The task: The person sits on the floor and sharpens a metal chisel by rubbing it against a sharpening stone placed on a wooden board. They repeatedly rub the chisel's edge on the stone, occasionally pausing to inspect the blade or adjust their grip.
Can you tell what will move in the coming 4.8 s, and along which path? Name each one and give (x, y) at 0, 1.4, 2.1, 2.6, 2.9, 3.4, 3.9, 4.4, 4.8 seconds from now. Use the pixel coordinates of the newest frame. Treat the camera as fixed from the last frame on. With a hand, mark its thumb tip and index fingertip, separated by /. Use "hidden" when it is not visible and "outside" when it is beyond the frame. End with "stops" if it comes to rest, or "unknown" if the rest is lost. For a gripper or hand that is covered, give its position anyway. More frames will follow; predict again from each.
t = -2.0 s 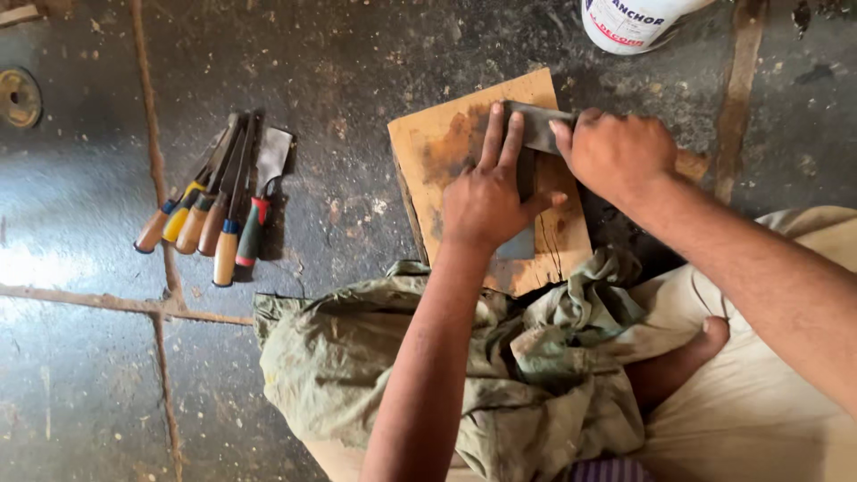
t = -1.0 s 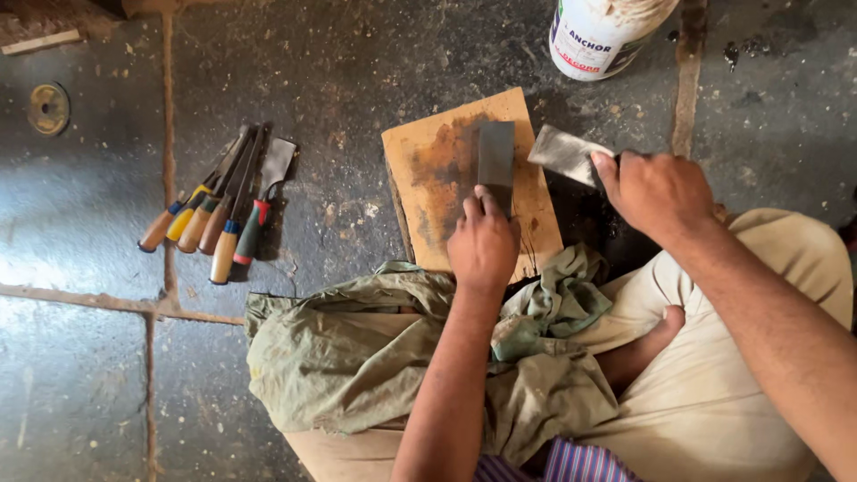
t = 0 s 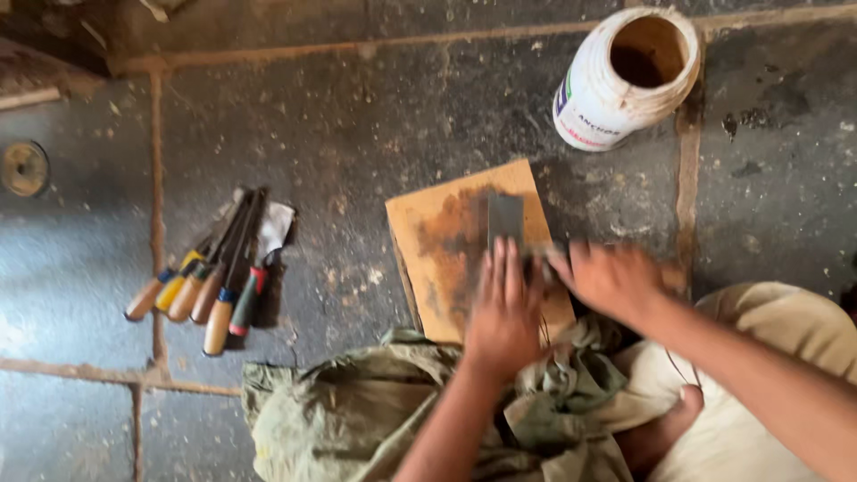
wide metal chisel with wooden handle: (557, 262) (575, 254) (580, 232) (574, 257) (563, 266) (557, 277) (550, 195) (550, 165) (560, 229)
left hand: (551, 283)/(531, 236) (582, 349)/(545, 264) (542, 298)/(548, 245) (561, 333)/(538, 255) (553, 322)/(537, 278) (555, 339)/(538, 266) (541, 270)/(513, 198) (543, 237)/(516, 158) (537, 292)/(505, 232)
right hand: (561, 247)/(566, 233) (578, 275)/(607, 238) (583, 259)/(584, 212) (579, 273)/(585, 211) (572, 285)/(581, 230) (561, 292)/(567, 239) (548, 222)/(568, 173) (553, 190)/(573, 136) (573, 217)/(589, 245)

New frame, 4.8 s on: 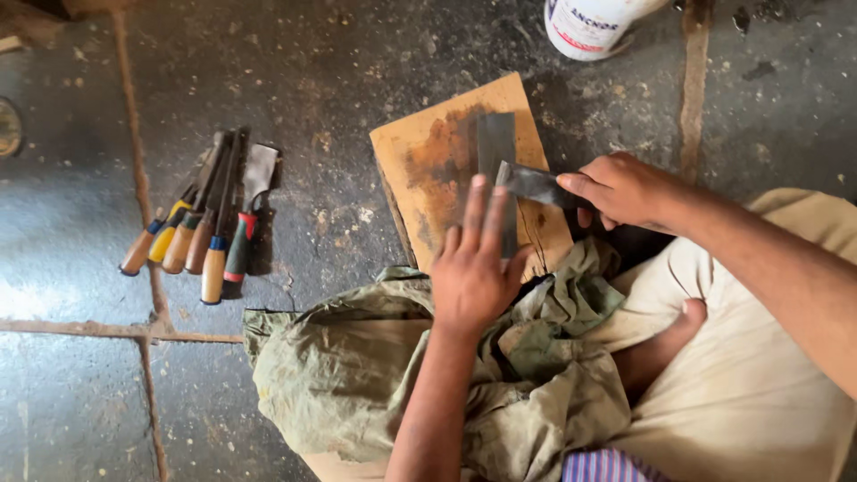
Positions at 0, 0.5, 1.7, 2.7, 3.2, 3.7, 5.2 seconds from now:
wide metal chisel with wooden handle: (552, 189) (550, 188) (533, 178) (535, 195) (557, 198) (574, 183) (550, 192)
left hand: (529, 248)/(494, 187) (537, 252)/(516, 170) (521, 232)/(500, 157) (540, 273)/(494, 184) (551, 285)/(510, 200) (565, 255)/(549, 181) (554, 277)/(532, 194)
right hand: (565, 175)/(582, 204) (547, 217)/(541, 158) (526, 211)/(532, 146) (531, 222)/(546, 156) (571, 227)/(570, 159) (578, 191)/(580, 185) (555, 215)/(569, 161)

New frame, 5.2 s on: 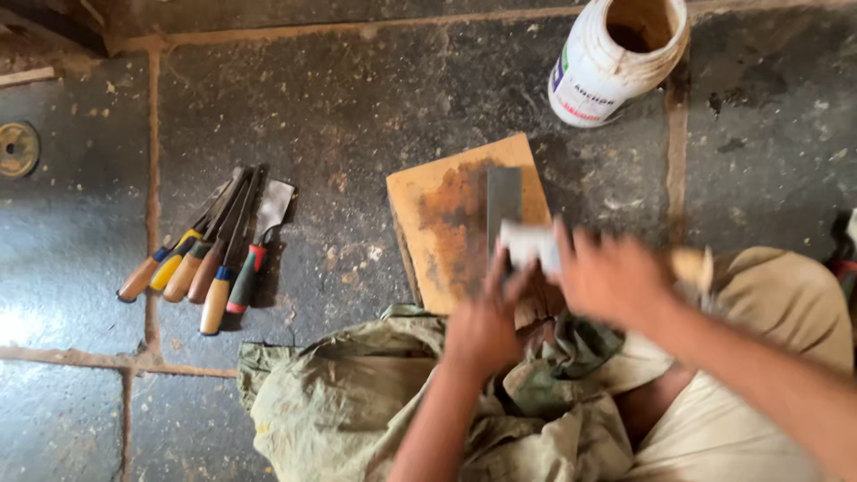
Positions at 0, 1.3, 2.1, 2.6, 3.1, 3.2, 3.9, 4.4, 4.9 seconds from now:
wide metal chisel with wooden handle: (549, 249) (558, 273) (553, 228) (555, 267) (561, 318) (549, 252) (557, 257) (556, 239) (543, 249)
left hand: (555, 330)/(534, 251) (568, 369)/(542, 276) (554, 300)/(543, 227) (532, 338)/(539, 264) (546, 365)/(541, 289) (539, 344)/(527, 262) (551, 326)/(523, 266) (548, 302)/(520, 233) (541, 326)/(502, 242)
right hand: (554, 271)/(565, 223) (573, 287)/(567, 238) (568, 255)/(573, 202) (566, 294)/(568, 238) (570, 316)/(563, 263) (575, 275)/(572, 233) (578, 280)/(589, 258) (564, 247)/(574, 222) (556, 251)/(549, 225)

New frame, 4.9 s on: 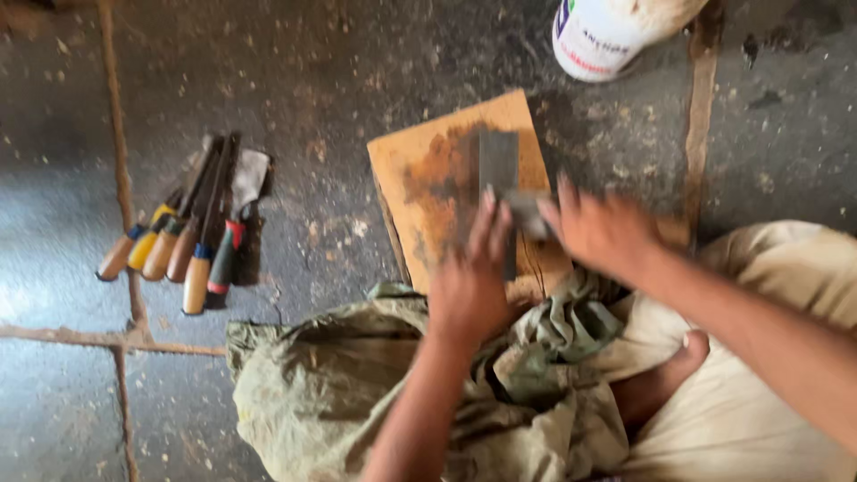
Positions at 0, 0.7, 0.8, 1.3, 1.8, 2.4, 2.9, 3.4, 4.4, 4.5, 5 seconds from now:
wide metal chisel with wooden handle: (544, 216) (527, 165) (524, 123) (554, 223) (569, 214) (557, 211) (539, 155) (549, 227) (559, 274) (548, 200) (563, 229)
left hand: (537, 299)/(498, 208) (550, 227)/(490, 136) (547, 207)/(485, 107) (550, 307)/(514, 213) (560, 304)/(550, 224) (571, 310)/(544, 224) (546, 264)/(516, 178) (536, 306)/(542, 233) (561, 363)/(545, 280) (554, 279)/(531, 199) (563, 299)/(536, 230)
right hand: (558, 217)/(552, 188) (531, 160)/(561, 149) (532, 124)/(563, 114) (564, 249)/(563, 196) (576, 239)/(570, 181) (564, 232)/(572, 176) (554, 181)/(574, 129) (558, 258)/(566, 202) (566, 302)/(571, 242) (557, 227)/(568, 173) (559, 252)/(572, 200)

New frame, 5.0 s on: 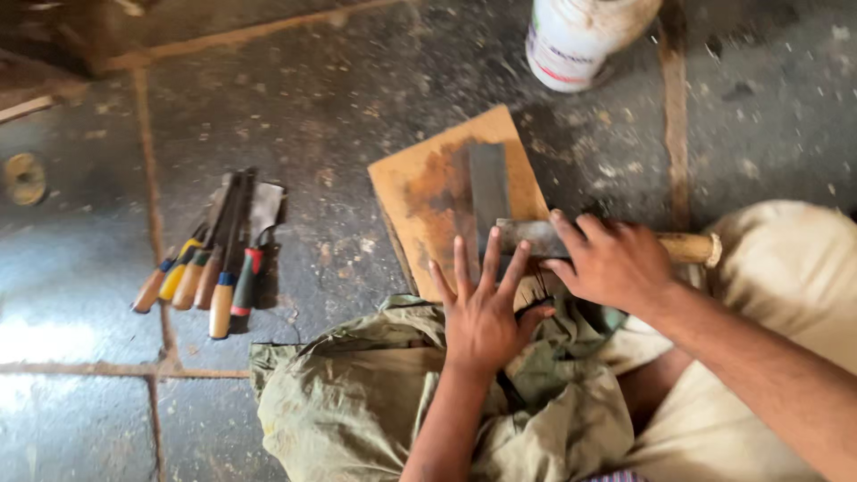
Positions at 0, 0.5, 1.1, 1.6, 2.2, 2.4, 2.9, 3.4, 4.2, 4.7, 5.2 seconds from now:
wide metal chisel with wooden handle: (549, 240) (549, 194) (525, 169) (521, 171) (539, 268) (510, 171) (545, 234) (543, 215) (545, 199) (534, 209) (527, 186)
left hand: (554, 306)/(521, 241) (551, 240)/(519, 184) (537, 232)/(490, 162) (541, 237)/(492, 163) (554, 342)/(508, 259) (532, 219)/(478, 145) (549, 303)/(507, 225) (551, 297)/(528, 234) (549, 285)/(525, 213) (549, 302)/(523, 216) (546, 285)/(519, 204)
right hand: (548, 262)/(556, 213) (544, 185)/(564, 201) (521, 186)/(535, 133) (520, 189)/(539, 142) (538, 288)/(544, 235) (507, 181)/(521, 131) (548, 262)/(550, 216) (550, 213)/(544, 184) (558, 223)/(557, 169) (540, 236)/(544, 185) (537, 222)/(543, 174)

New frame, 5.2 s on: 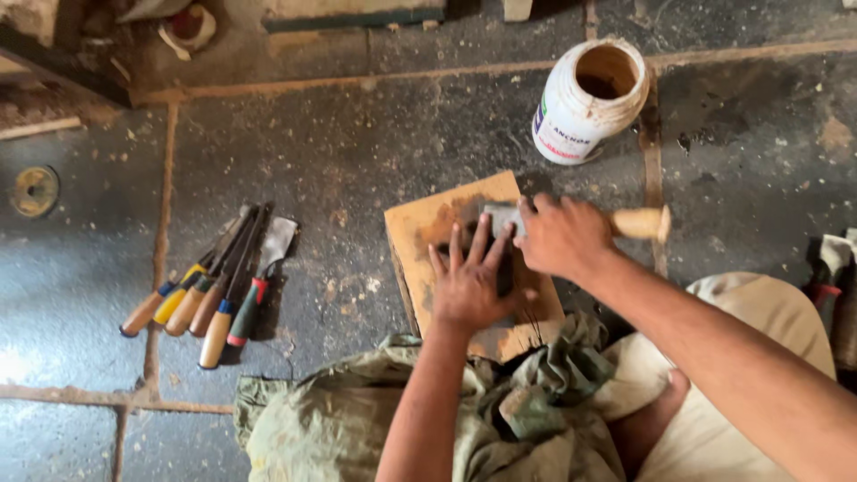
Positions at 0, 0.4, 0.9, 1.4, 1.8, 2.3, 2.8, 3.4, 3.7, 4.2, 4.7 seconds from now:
wide metal chisel with wooden handle: (517, 221) (519, 235) (518, 203) (514, 219) (516, 213) (515, 207) (514, 211) (515, 194) (529, 278) (531, 301) (537, 298)
left hand: (533, 310)/(510, 236) (528, 305)/(512, 237) (542, 283)/(511, 209) (537, 277)/(494, 204) (538, 275)/(492, 207) (547, 268)/(494, 198) (535, 255)/(496, 193) (534, 262)/(493, 188) (533, 346)/(509, 274) (523, 346)/(510, 288) (558, 384)/(513, 298)
right hand: (525, 253)/(531, 212) (530, 257)/(532, 214) (526, 225)/(532, 188) (529, 233)/(526, 202) (521, 235)/(532, 196) (520, 227)/(529, 193) (526, 230)/(530, 199) (519, 216)/(532, 180) (543, 305)/(535, 254) (550, 320)/(545, 277) (547, 314)/(543, 268)

